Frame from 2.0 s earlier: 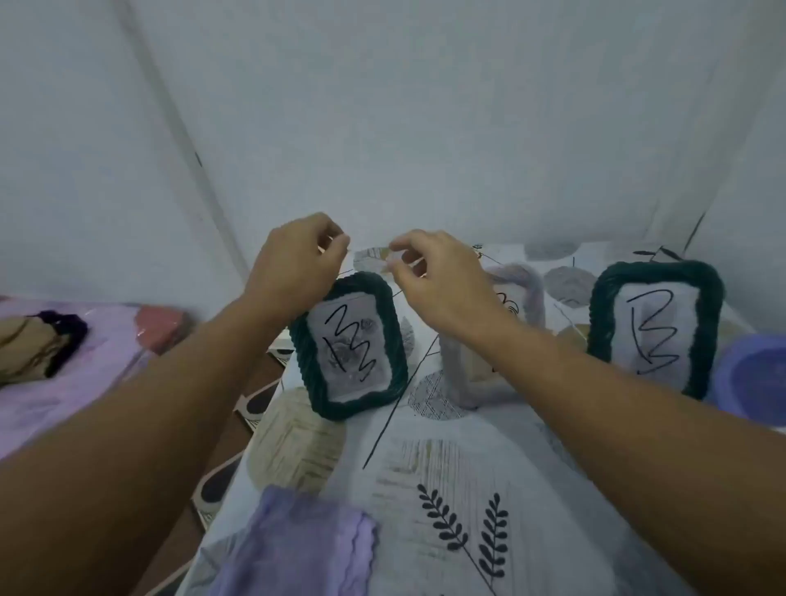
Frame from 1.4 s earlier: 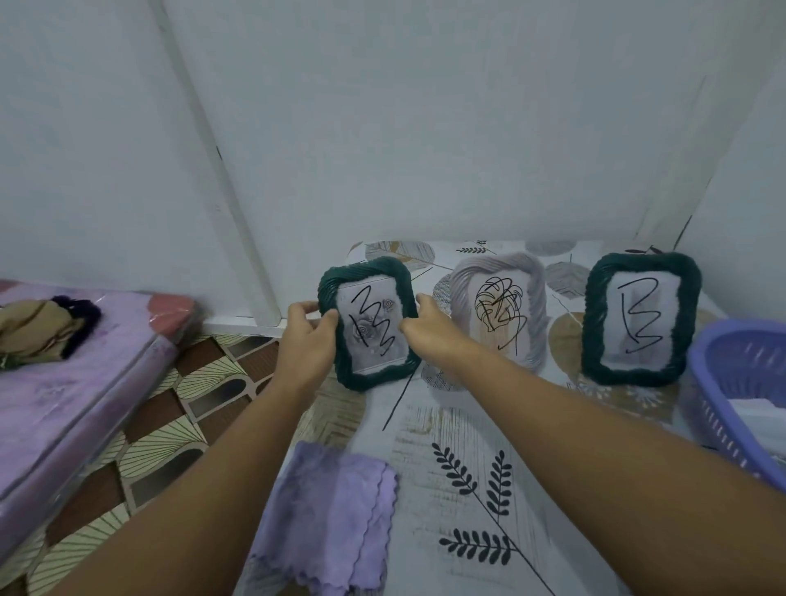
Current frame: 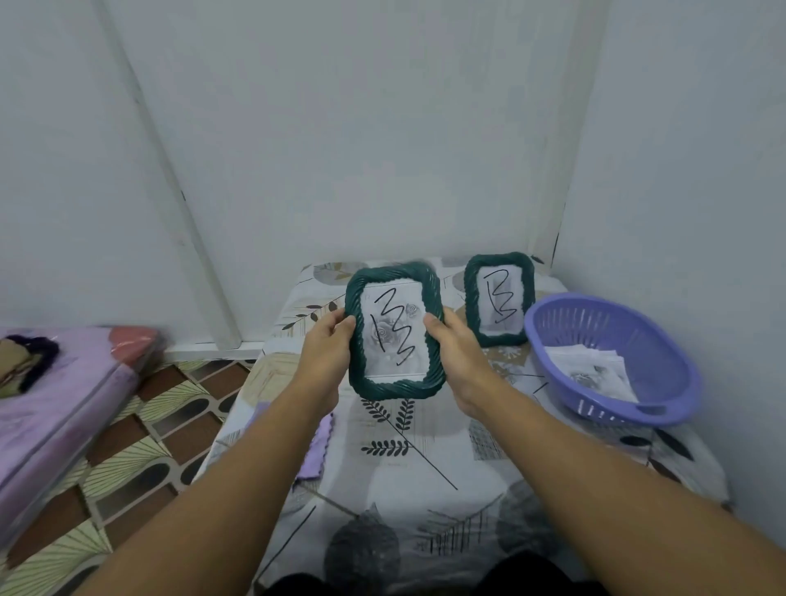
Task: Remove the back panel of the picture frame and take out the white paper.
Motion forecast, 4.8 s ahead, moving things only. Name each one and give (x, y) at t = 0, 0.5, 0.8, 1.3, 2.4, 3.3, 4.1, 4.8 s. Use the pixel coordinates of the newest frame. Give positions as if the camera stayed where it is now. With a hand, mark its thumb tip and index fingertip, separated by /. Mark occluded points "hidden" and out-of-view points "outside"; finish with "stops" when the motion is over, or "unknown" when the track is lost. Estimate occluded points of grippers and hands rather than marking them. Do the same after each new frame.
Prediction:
green picture frame: (394, 331) (404, 331) (395, 327) (401, 375) (413, 422) stops
brown cardboard back panel: hidden hidden hidden (401, 373) (412, 420) stops
left hand: (349, 318)/(356, 311) (407, 318)/(415, 329) (410, 305)/(402, 327) (360, 341)/(369, 355) (381, 387)/(367, 386) (373, 382)/(375, 382) (366, 381)/(371, 380) (371, 401)/(361, 411)
right hand: (425, 315)/(414, 307) (423, 321)/(413, 321) (409, 337)/(401, 323) (417, 346)/(415, 332) (426, 388)/(435, 375) (431, 372)/(443, 381) (443, 372)/(443, 381) (445, 386)/(451, 384)

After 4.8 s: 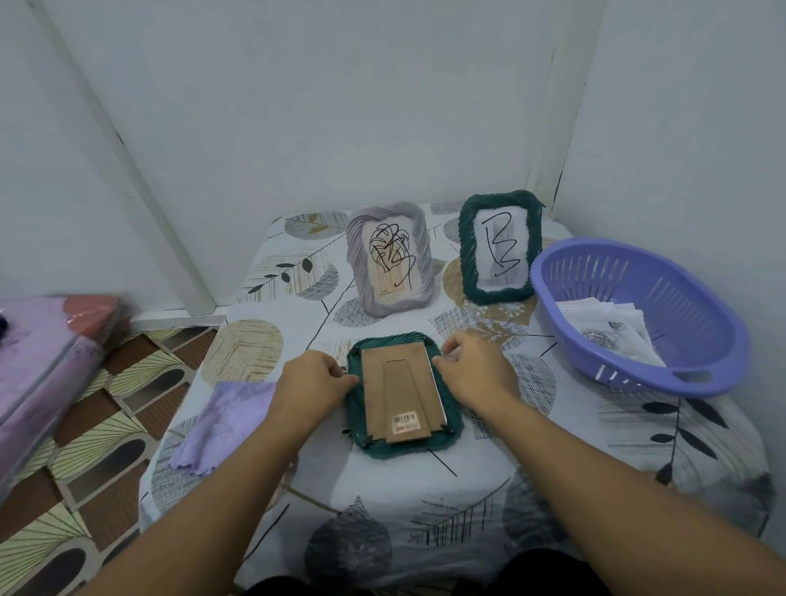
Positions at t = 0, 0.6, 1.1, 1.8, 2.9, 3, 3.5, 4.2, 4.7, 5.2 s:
brown cardboard back panel: (400, 392) (402, 379) (400, 380) (401, 381) (402, 381) (402, 382) (402, 382) (395, 380) (393, 378) (391, 374)
left hand: (352, 374)/(341, 385) (358, 366)/(342, 367) (373, 425)/(375, 422) (366, 428)/(374, 422) (360, 432)/(371, 430) (361, 431)/(371, 429) (360, 430)/(372, 430) (352, 382)/(349, 387) (354, 383)/(349, 388) (366, 363)/(365, 380)
right hand: (438, 353)/(445, 350) (436, 347)/(444, 348) (436, 409)/(438, 408) (446, 419)/(441, 414) (452, 423)/(442, 416) (454, 421)/(443, 416) (447, 425)/(438, 422) (385, 366)/(410, 350) (378, 385)/(416, 356) (375, 374)/(411, 352)

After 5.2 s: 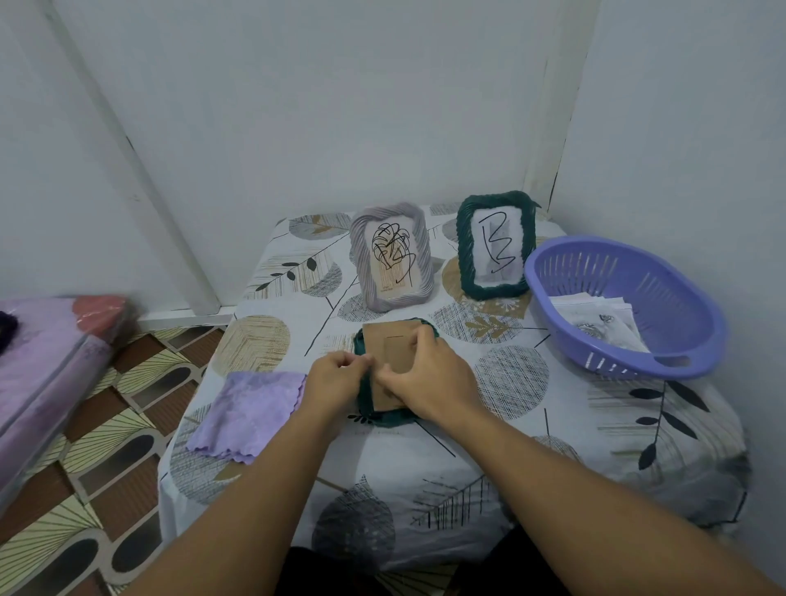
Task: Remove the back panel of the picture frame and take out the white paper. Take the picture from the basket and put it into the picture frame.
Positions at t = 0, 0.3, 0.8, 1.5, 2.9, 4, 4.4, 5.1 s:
brown cardboard back panel: (393, 362) (391, 362) (392, 354) (475, 337) (504, 359) stops
white paper sheet: hidden hidden hidden (413, 356) (404, 359) (410, 321) (428, 321) (520, 331)
purple plastic basket: (624, 306) (624, 306) (624, 306) (624, 306) (624, 306) (624, 306) (624, 306) (639, 299)
left hand: (370, 353)/(368, 370) (371, 363)/(373, 371) (363, 355)/(365, 363) (356, 372)/(353, 376) (346, 370)/(344, 374) (375, 313)/(381, 336) (404, 322)/(405, 336) (493, 327)/(494, 339)
right hand: (379, 363)/(412, 343) (381, 359)/(412, 339) (393, 344)/(412, 326) (479, 322)/(488, 309) (416, 358)/(440, 347) (444, 322)/(438, 339) (481, 302)/(485, 303) (589, 322)/(591, 317)

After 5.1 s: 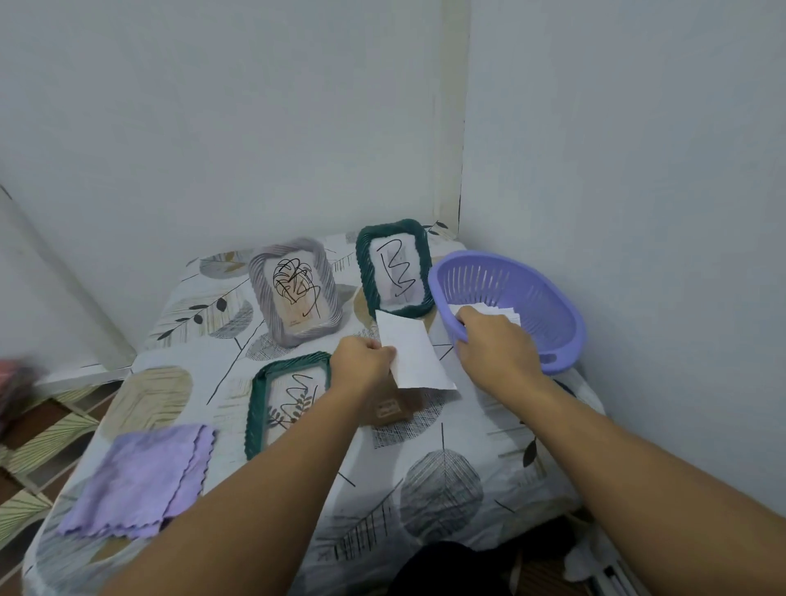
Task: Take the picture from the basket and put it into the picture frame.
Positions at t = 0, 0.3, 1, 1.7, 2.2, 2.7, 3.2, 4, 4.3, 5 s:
white paper sheet: (413, 351) (445, 353) (443, 364) stops
printed paper picture: (489, 316) (489, 316) (489, 316) (481, 335) (482, 335) (484, 325) (450, 285) (327, 326) (285, 376) (272, 404)
left hand: (391, 351)/(390, 363) (424, 349)/(424, 357) (425, 350)/(424, 355) (433, 311)/(431, 330) (435, 310)/(432, 328) (436, 310)/(431, 327) (431, 254)/(435, 289) (311, 311)/(314, 318) (277, 358)/(261, 372) (280, 393)/(263, 396)
right hand: (470, 336)/(469, 332) (469, 331)/(469, 326) (468, 350)/(460, 339) (506, 331)/(504, 323) (504, 358)/(516, 313) (515, 329)/(510, 331) (454, 283)/(456, 290) (355, 310)/(362, 303) (320, 358)/(332, 343) (317, 387)/(330, 367)

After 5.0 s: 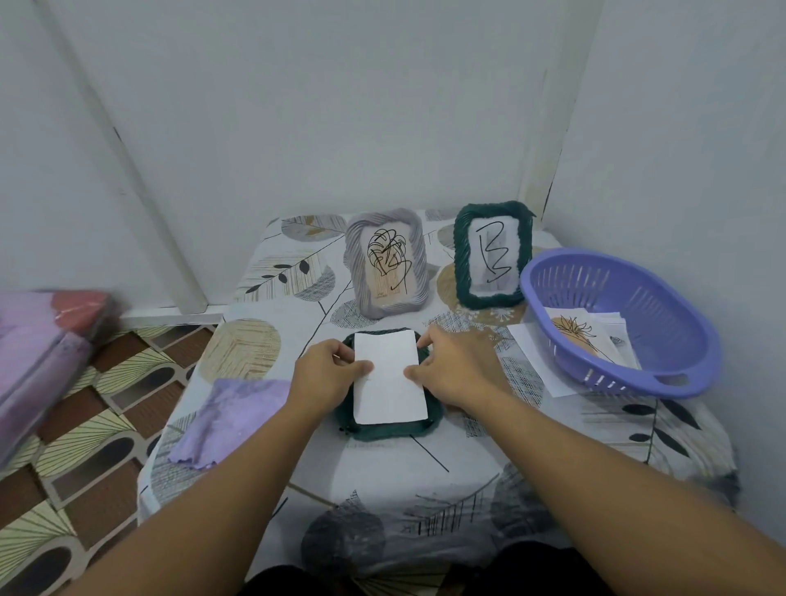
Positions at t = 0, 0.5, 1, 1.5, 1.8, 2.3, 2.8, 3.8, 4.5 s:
brown cardboard back panel: (481, 359) (481, 359) (481, 359) (481, 359) (481, 359) (467, 368) (469, 367) (389, 351) (386, 379)
printed paper picture: (388, 376) (385, 380) (386, 379) (387, 380) (390, 379) (399, 390) (399, 390) (399, 390) hidden
left hand: (370, 364)/(353, 363) (370, 368)/(350, 361) (372, 365)/(356, 354) (375, 365)/(357, 352) (368, 361)/(356, 354) (338, 364)/(335, 367) (339, 366)/(335, 370) (360, 336)/(360, 353) (361, 365)/(351, 379)
right hand: (411, 364)/(422, 346) (408, 370)/(413, 355) (403, 369)/(411, 348) (407, 366)/(411, 346) (412, 355)/(415, 344) (449, 362)/(481, 339) (447, 372)/(496, 329) (384, 330)/(413, 309) (404, 358)/(405, 343)

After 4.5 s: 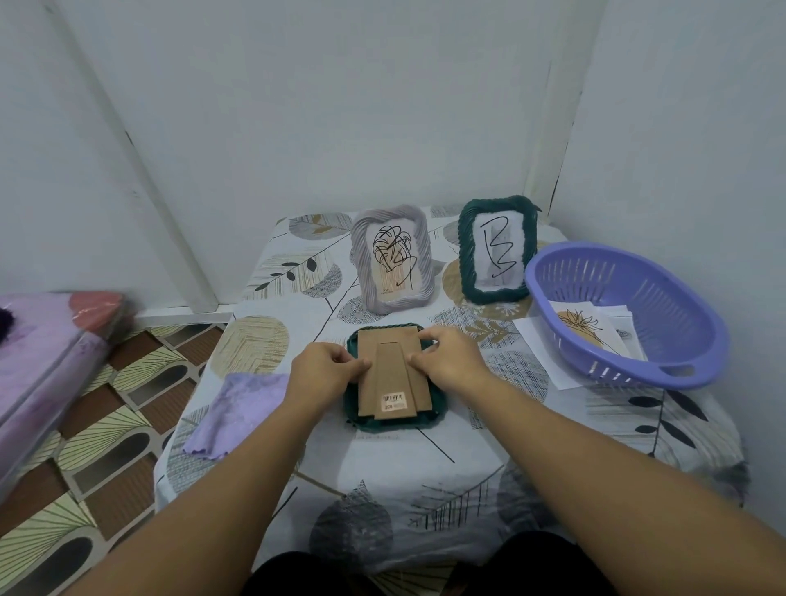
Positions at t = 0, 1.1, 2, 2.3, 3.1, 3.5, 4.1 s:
left hand: (368, 359)/(358, 373) (371, 367)/(354, 371) (373, 368)/(361, 362) (372, 368)/(357, 361) (376, 354)/(355, 334) stops
right hand: (410, 353)/(411, 338) (411, 360)/(419, 360) (406, 363)/(425, 348) (408, 364)/(429, 341) (407, 365)/(423, 330) stops

